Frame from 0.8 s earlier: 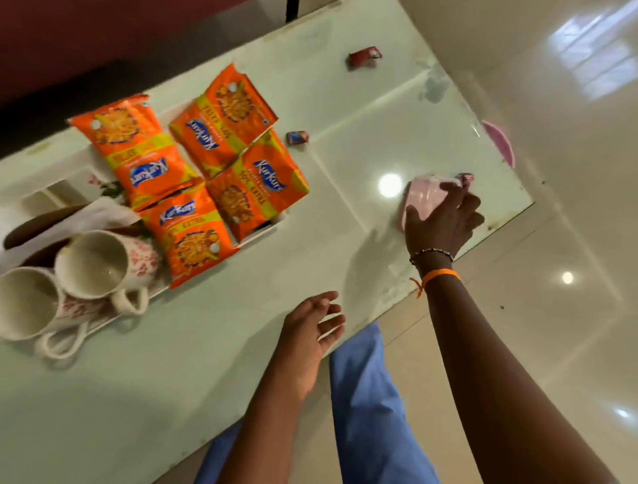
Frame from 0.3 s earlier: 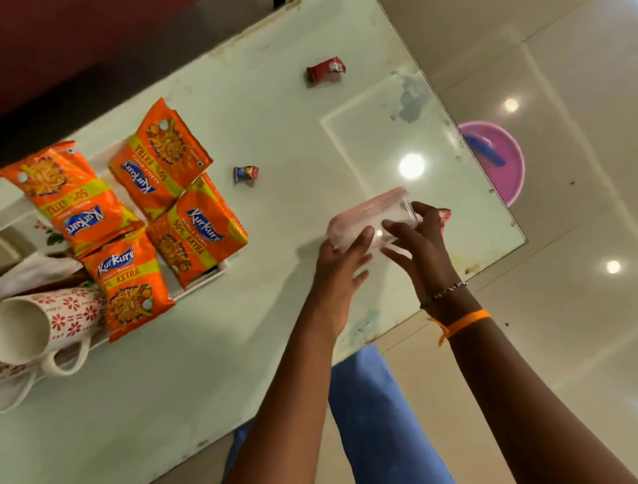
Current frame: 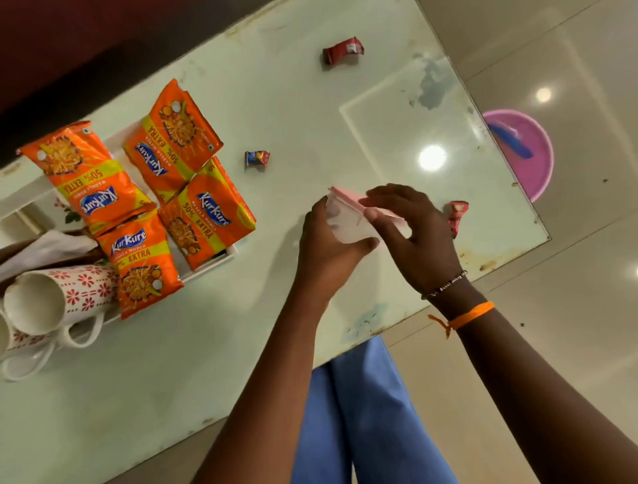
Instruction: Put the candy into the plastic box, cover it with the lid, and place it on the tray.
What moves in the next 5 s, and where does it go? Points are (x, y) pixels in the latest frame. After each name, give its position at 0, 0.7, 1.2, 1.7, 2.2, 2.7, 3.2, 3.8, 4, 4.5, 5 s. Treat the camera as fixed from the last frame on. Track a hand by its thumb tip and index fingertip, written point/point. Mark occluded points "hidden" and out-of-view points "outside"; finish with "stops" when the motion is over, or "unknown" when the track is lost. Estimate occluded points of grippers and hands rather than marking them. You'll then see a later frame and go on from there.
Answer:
clear plastic box: (355, 224) (341, 275) (353, 255) (322, 196) (317, 174) (309, 207) (274, 258) (273, 250) (300, 236) (302, 237) (307, 248)
pink plastic lid: (365, 206) (373, 221) (373, 221) (373, 221) (373, 221) (373, 221) (373, 221) (373, 221) (373, 221) (378, 212) (328, 204)
red wrapped candy: (457, 217) (455, 208) (411, 223) (322, 193) (317, 171) (312, 201) (279, 252) (278, 239) (304, 234) (310, 237) (314, 254)
red wrapped candy: (343, 51) (343, 51) (343, 51) (343, 51) (346, 85) hidden hidden hidden hidden hidden (328, 250)
blue wrapped candy: (257, 159) (257, 159) (257, 159) (257, 159) (257, 159) (257, 159) (252, 156) (268, 222) (288, 226) (296, 224) (303, 237)
left hand: (378, 236)/(338, 197) (352, 311)/(319, 256) (364, 294)/(331, 235) (346, 228)/(299, 175) (344, 205)/(293, 153) (344, 227)/(292, 182) (308, 278)/(253, 236) (307, 267)/(252, 224) (326, 267)/(273, 222) (317, 270)/(272, 220) (305, 290)/(280, 227)
right hand: (371, 205)/(363, 196) (439, 215)/(448, 196) (408, 230)/(410, 206) (372, 128)/(360, 120) (357, 89)/(343, 78) (314, 186)/(320, 178) (266, 179)/(247, 160) (276, 235)/(266, 229) (341, 193)/(334, 193) (358, 187)/(382, 169) (355, 229)/(355, 226)

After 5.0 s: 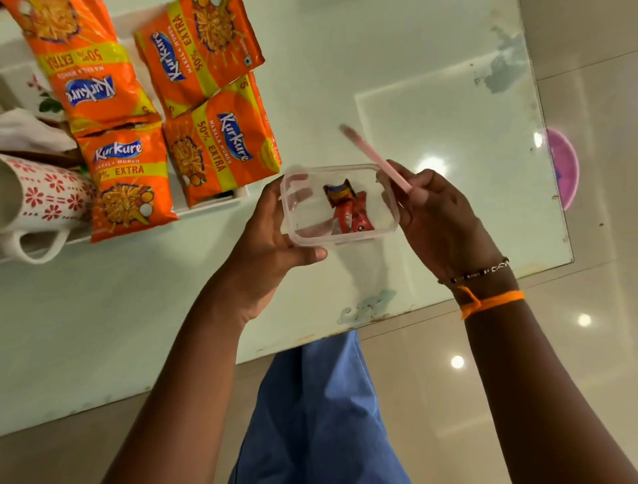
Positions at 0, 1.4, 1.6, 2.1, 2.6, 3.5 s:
pink plastic lid: (377, 160) (323, 227) (326, 224) (168, 218) outside outside
left hand: (329, 253)/(313, 174) (282, 167)/(305, 190) (276, 164)/(302, 193) (91, 197)/(79, 195) outside outside
right hand: (401, 196)/(405, 191) (369, 174)/(360, 226) (364, 167)/(359, 227) (198, 166)/(209, 186) outside (19, 92)/(25, 89)

